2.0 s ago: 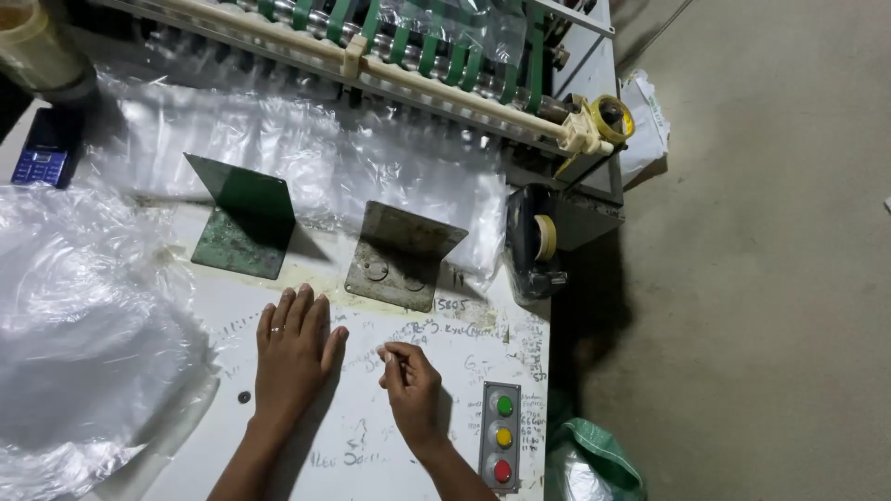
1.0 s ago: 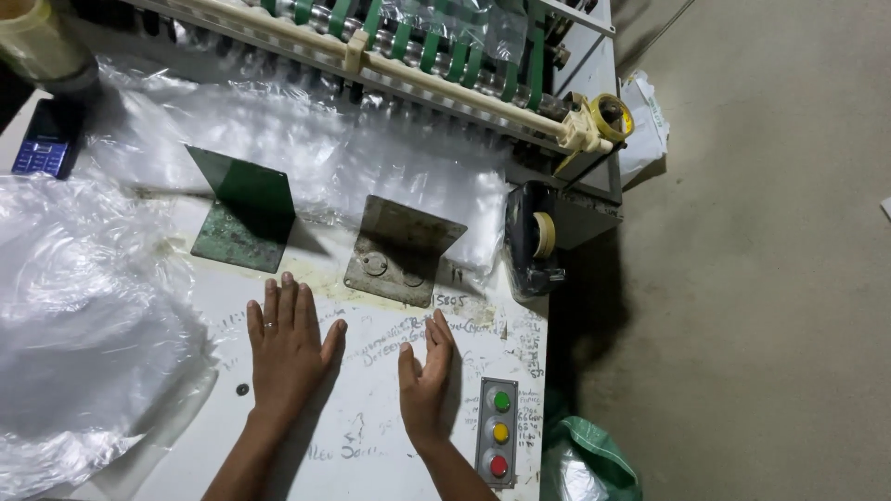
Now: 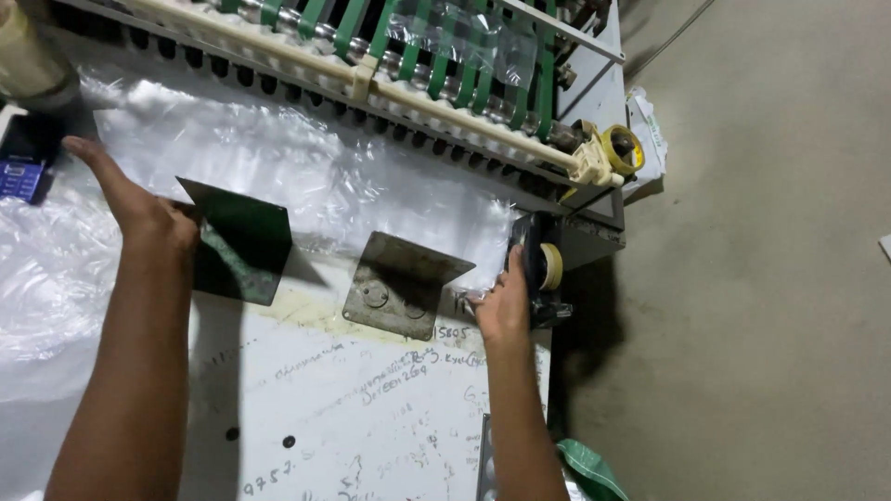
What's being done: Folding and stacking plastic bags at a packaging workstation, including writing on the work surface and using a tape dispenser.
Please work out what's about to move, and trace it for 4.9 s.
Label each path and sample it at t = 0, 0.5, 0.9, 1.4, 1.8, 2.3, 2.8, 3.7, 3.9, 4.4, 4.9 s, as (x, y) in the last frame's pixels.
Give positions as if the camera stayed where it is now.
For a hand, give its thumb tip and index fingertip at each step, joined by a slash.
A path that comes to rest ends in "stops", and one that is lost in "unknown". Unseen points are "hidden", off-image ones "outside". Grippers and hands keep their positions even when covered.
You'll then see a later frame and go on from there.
stack of clear plastic bags: (223, 160) (232, 149) (242, 282) (321, 375) stops
stack of clear plastic bags: (434, 209) (434, 200) (631, 249) outside outside outside outside (429, 425) (418, 409) outside outside
single clear plastic bag: hidden hidden hidden hidden hidden hidden hidden outside (7, 389) (200, 473) outside
left hand: (82, 140)/(122, 177) (161, 129)/(157, 144) (238, 345)/(237, 339) (307, 431)/(235, 376) outside outside outside/(363, 493) (177, 448)/(157, 458) (99, 425)/(95, 437) (292, 492)/(294, 499) outside
right hand: (518, 246)/(506, 258) (478, 231)/(491, 238) (626, 275)/(640, 245) outside outside/(447, 484) outside outside (416, 447)/(416, 420) (401, 433)/(419, 388) outside/(343, 498) outside

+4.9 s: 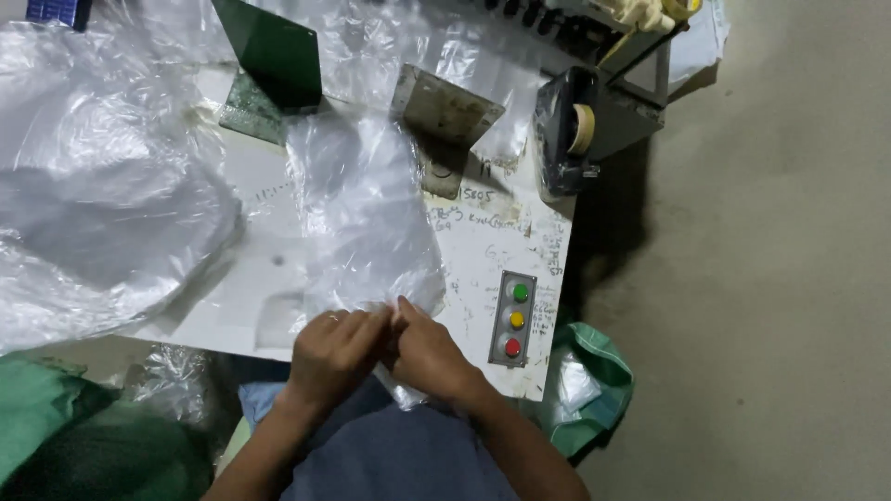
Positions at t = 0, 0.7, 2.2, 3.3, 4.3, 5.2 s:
stack of clear plastic bags: (365, 209) (365, 209) (398, 318) (469, 208) (396, 272) (422, 270)
stack of clear plastic bags: (397, 355) (416, 312) (411, 270) (386, 271) (395, 293) (416, 295)
single clear plastic bag: (299, 292) (416, 306) (411, 270) (386, 271) (395, 293) (416, 295)
left hand: (390, 315)/(383, 316) (389, 286)/(374, 262) (370, 343)/(347, 311) (360, 314)/(364, 296) (397, 299)/(386, 251) (208, 225)/(180, 239)
right hand: (384, 343)/(379, 320) (477, 306)/(476, 285) (486, 301)/(406, 289) (473, 260)/(490, 243) (388, 278)/(421, 278) (436, 273)/(456, 260)

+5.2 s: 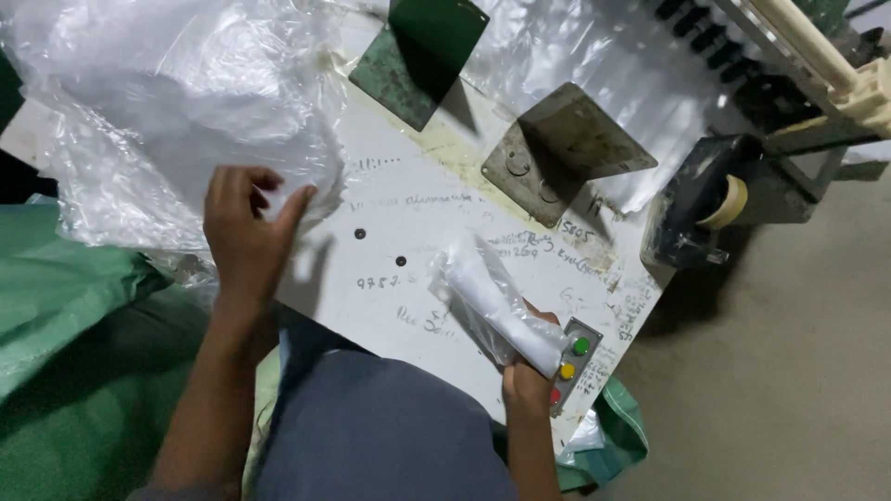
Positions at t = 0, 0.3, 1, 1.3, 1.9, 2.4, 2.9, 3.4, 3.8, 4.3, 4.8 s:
stack of clear plastic bags: (498, 299) (502, 304) (509, 306) (504, 325) (467, 258) (513, 274) (483, 323) (475, 297) (474, 339) (497, 353) (493, 290)
stack of clear plastic bags: (480, 317) (485, 320) (486, 324) (491, 346) (461, 266) (510, 280) (481, 327) (474, 301) (473, 342) (496, 356) (492, 292)
single clear plastic bag: (480, 317) (485, 320) (486, 324) (491, 346) hidden hidden hidden hidden hidden hidden hidden
single clear plastic bag: (209, 146) (232, 119) (406, 238) (432, 223) (477, 265) (514, 274) (484, 324) (475, 297) (475, 339) (498, 353) (494, 290)
left hand: (315, 192)/(285, 199) (269, 171)/(257, 179) (442, 268)/(443, 273) (477, 291)/(473, 284) (565, 373)/(562, 362) (480, 316)/(499, 273) (494, 300)/(493, 284) (464, 261)/(467, 253) (474, 292)/(469, 286) (495, 324)/(482, 314) (489, 348)/(477, 355)
right hand: (510, 305)/(532, 295) (522, 315)/(528, 318) (482, 352)/(499, 330) (478, 354)/(503, 325) (523, 335)/(517, 317) (470, 312)/(485, 275) (498, 320)/(558, 273) (442, 318)/(460, 288) (498, 305)/(503, 293) (557, 305)/(564, 291) (731, 264)/(722, 294)

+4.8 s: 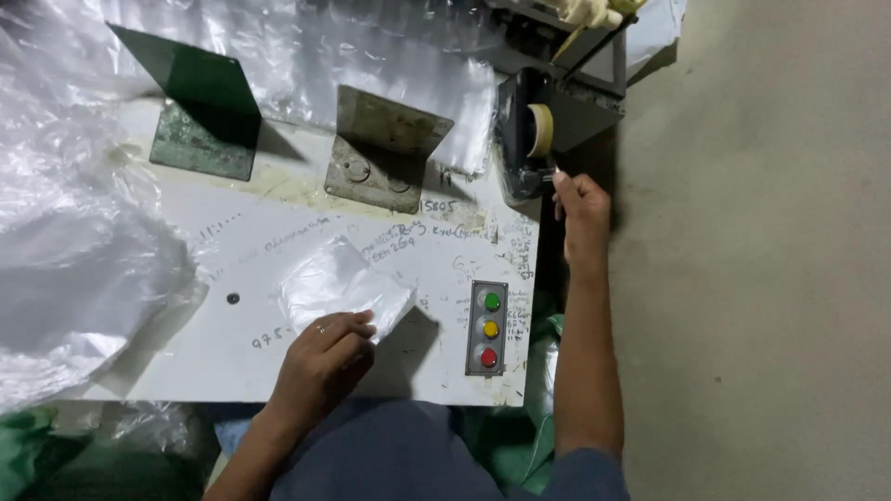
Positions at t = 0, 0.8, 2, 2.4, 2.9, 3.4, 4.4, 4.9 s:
stack of clear plastic bags: (345, 289) (400, 316) (559, 362) stops
stack of clear plastic bags: (345, 292) (400, 320) (559, 362) stops
single clear plastic bag: (345, 289) (400, 316) (559, 362) stops
left hand: (372, 342)/(363, 354) (387, 301)/(372, 303) (369, 297)/(366, 283) (350, 269)/(349, 240) (348, 271)/(329, 233) stops
right hand: (554, 176)/(560, 204) (405, 297)/(437, 281) (583, 400)/(593, 402) (454, 267)/(470, 242) (351, 268)/(373, 228) (350, 270)/(372, 230) (356, 268)/(375, 227) (357, 269)/(376, 228)

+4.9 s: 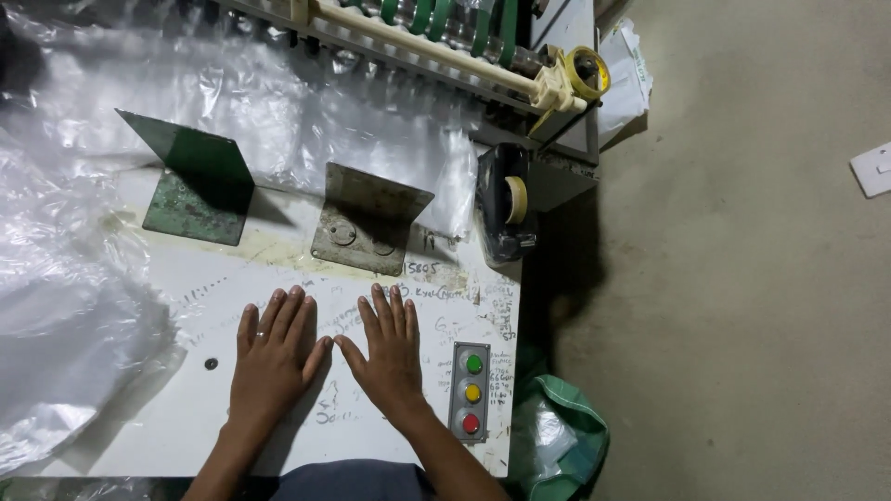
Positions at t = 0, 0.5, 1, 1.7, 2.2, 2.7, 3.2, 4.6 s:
stack of clear plastic bags: (188, 97) (188, 97) (188, 97) (188, 97) (169, 78) (269, 311) (292, 284) (292, 284)
stack of clear plastic bags: (397, 139) (397, 139) (397, 139) (397, 139) (393, 131) (556, 196) (309, 484) (300, 369)
left hand: (327, 344)/(309, 297) (326, 344)/(308, 300) (325, 343)/(307, 300) (60, 104)/(118, 152) (79, 57)/(87, 89) (255, 323)/(246, 326) (301, 424)/(237, 336) (296, 362)/(318, 355)
right hand: (339, 339)/(360, 297) (338, 339)/(359, 299) (338, 339)/(359, 298) (482, 201)/(471, 205) (440, 163)/(449, 166) (580, 214)/(609, 171) (433, 475)/(418, 480) (353, 417)/(359, 369)

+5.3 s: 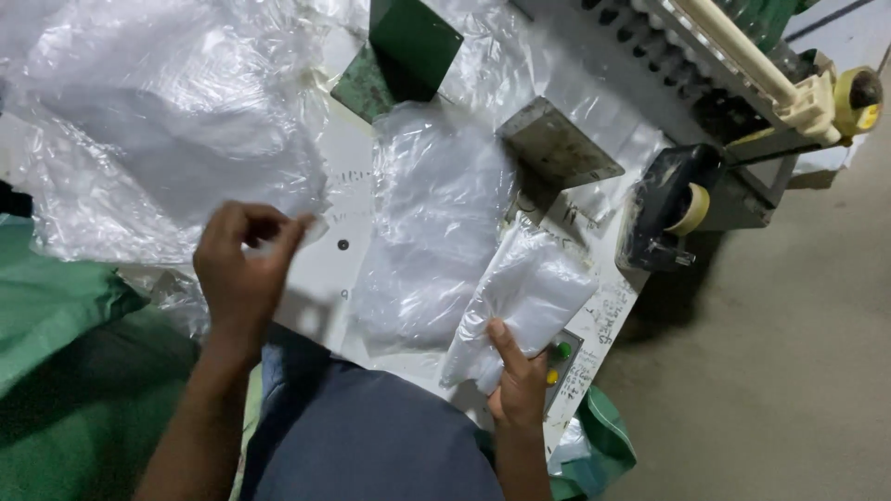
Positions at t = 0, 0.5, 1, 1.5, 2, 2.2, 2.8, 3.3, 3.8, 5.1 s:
stack of clear plastic bags: (429, 230) (429, 230) (429, 230) (429, 230) (429, 230) (429, 230) (429, 230) (429, 230) (463, 284) (476, 289)
stack of clear plastic bags: (522, 299) (526, 309) (464, 321) (483, 333) (557, 346) (536, 351) (524, 303) (523, 354) stops
single clear plastic bag: (188, 160) (228, 140) (336, 208) (395, 250) (415, 274) (440, 269) (523, 310) (523, 354) stops
left hand: (310, 234)/(288, 230) (198, 150)/(217, 185) (398, 272)/(384, 275) (417, 263)/(419, 270) (410, 261)/(413, 276) (424, 291)/(424, 297) (550, 401)/(544, 392) (403, 220)/(370, 210) (425, 370)/(424, 342) (471, 299)/(456, 273)
right hand: (496, 322)/(518, 297) (490, 325)/(512, 302) (441, 337)/(446, 320) (447, 353)/(445, 307) (476, 357)/(474, 320) (461, 352)/(448, 325) (504, 363)/(487, 320) (534, 292)/(552, 277) (538, 361)/(514, 332) (473, 338)/(483, 325)

